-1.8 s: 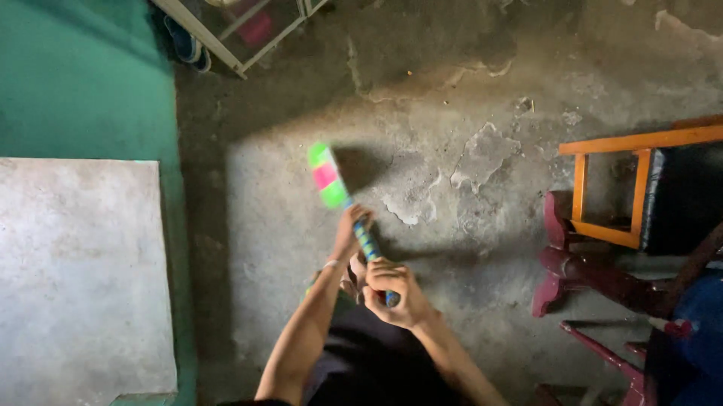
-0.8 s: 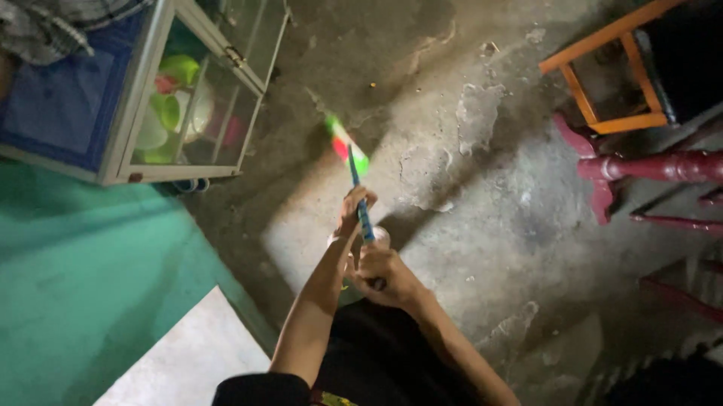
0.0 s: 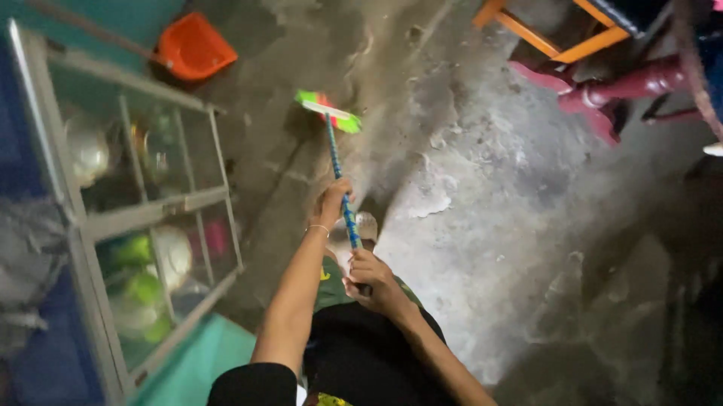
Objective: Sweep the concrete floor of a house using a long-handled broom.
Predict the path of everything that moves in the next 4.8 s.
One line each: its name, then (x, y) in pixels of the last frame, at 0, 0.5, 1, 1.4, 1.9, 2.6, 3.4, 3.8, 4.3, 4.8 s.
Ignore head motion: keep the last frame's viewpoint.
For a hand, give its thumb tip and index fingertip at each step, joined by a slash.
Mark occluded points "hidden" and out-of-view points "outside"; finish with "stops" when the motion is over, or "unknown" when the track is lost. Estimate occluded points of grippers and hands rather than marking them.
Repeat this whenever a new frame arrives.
broom with blue patterned handle and green-pink bristles: (338, 175) (370, 143) (398, 72) (464, 211) (465, 59) outside outside outside outside outside
left hand: (351, 194)/(347, 195) (367, 185)/(367, 182) (398, 133)/(400, 132) (456, 252)/(444, 244) (452, 119)/(441, 116) outside outside outside outside outside
right hand: (347, 281)/(359, 285) (342, 192)/(367, 206) (421, 211)/(414, 210) (457, 246)/(459, 252) (476, 134)/(476, 148) outside outside outside outside outside

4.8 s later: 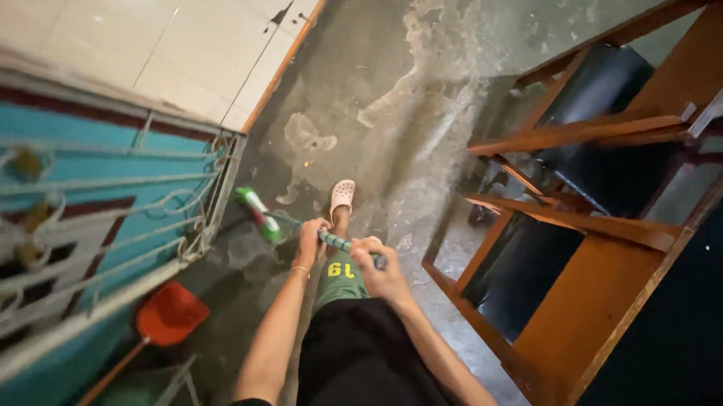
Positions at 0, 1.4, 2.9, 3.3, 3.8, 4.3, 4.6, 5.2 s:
broom with blue patterned handle and green-pink bristles: (298, 224) (361, 41) outside outside outside outside outside outside
left hand: (328, 229)/(331, 226) (370, 96)/(380, 83) outside outside outside outside outside outside
right hand: (360, 251)/(361, 255) outside/(434, 16) outside outside outside outside outside outside

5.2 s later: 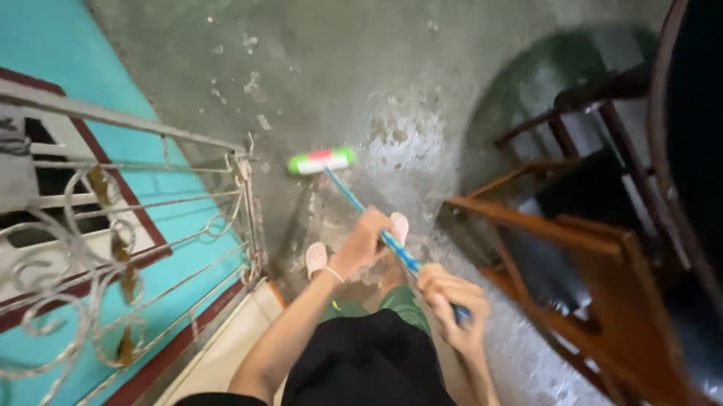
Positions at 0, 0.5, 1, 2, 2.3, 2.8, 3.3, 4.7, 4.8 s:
broom with blue patterned handle and green-pink bristles: (359, 208) (378, 128) (399, 36) outside outside outside outside outside outside
left hand: (393, 239)/(391, 231) (396, 159)/(385, 156) (416, 75)/(413, 82) outside outside outside outside outside outside
right hand: (432, 291)/(431, 303) (422, 213)/(429, 214) (439, 71)/(453, 73) outside outside outside outside outside outside

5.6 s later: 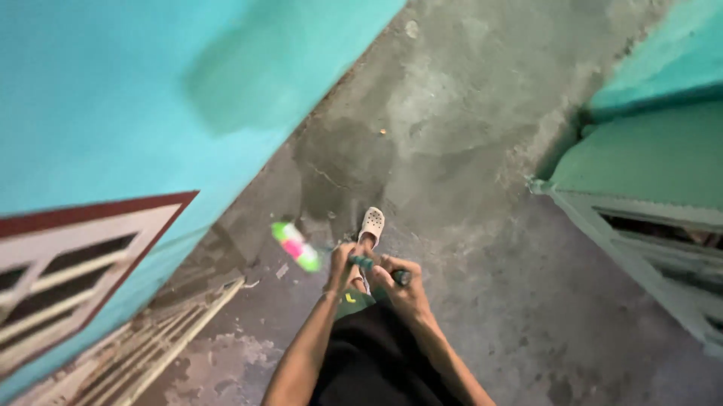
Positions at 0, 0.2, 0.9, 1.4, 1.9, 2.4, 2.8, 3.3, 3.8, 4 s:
broom with blue patterned handle and green-pink bristles: (336, 255) (409, 165) (422, 80) (441, 142) (470, 110) (518, 145) (631, 78) (632, 11) outside (557, 26)
left hand: (362, 246)/(361, 247) (418, 182)/(417, 183) (392, 127)/(390, 121) (417, 212)/(408, 201) (432, 158)/(430, 153) (460, 172)/(466, 186) (575, 132)/(566, 124) (578, 72)/(575, 64) (637, 10)/(629, 8) (544, 51)/(544, 49)
right hand: (379, 267)/(387, 277) (412, 237)/(425, 237) (393, 107)/(399, 120) (454, 255)/(431, 257) (412, 159)/(407, 171) (569, 189)/(561, 200) (649, 146)/(655, 156) (660, 47)/(671, 58) outside outside

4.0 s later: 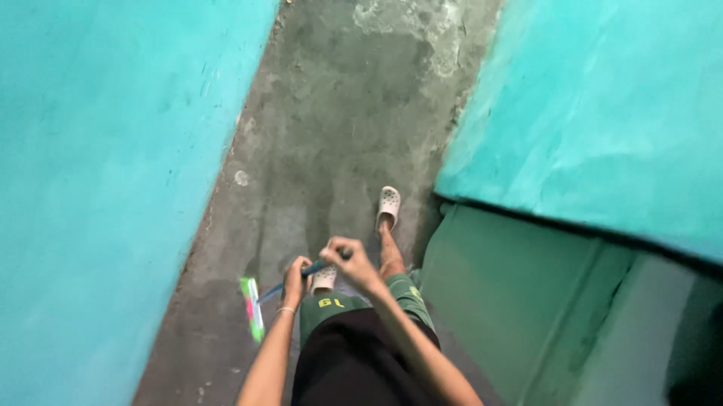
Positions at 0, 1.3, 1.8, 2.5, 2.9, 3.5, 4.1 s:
broom with blue patterned handle and green-pink bristles: (285, 284) (317, 72) outside outside outside outside outside
left hand: (312, 265)/(312, 260) (347, 108)/(347, 98) (382, 1)/(375, 9) outside outside outside outside
right hand: (323, 254)/(328, 259) (335, 68)/(341, 73) outside outside outside outside outside

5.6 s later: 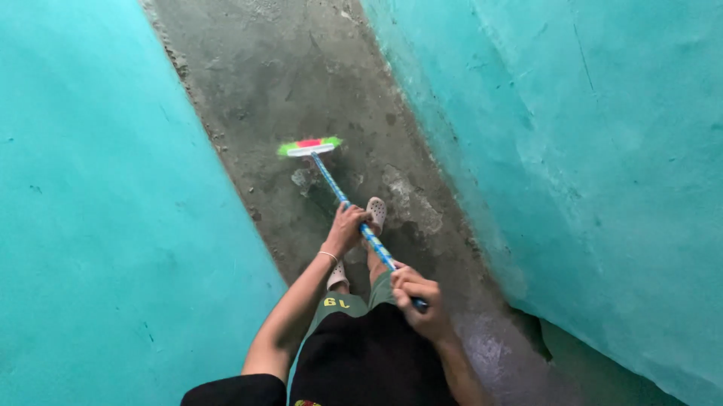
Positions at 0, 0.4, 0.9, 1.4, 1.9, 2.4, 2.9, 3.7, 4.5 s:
broom with blue patterned handle and green-pink bristles: (343, 201) (361, 137) (401, 49) outside (280, 109) outside outside outside outside
left hand: (373, 225)/(369, 225) (365, 176)/(370, 174) (423, 99)/(417, 99) (374, 34)/(369, 28) (310, 119)/(308, 105) outside outside outside (213, 9)/(211, 4)
right hand: (395, 293)/(401, 299) (387, 200)/(397, 202) (478, 82)/(486, 89) (399, 28)/(406, 38) (305, 35)/(309, 44) outside outside outside outside

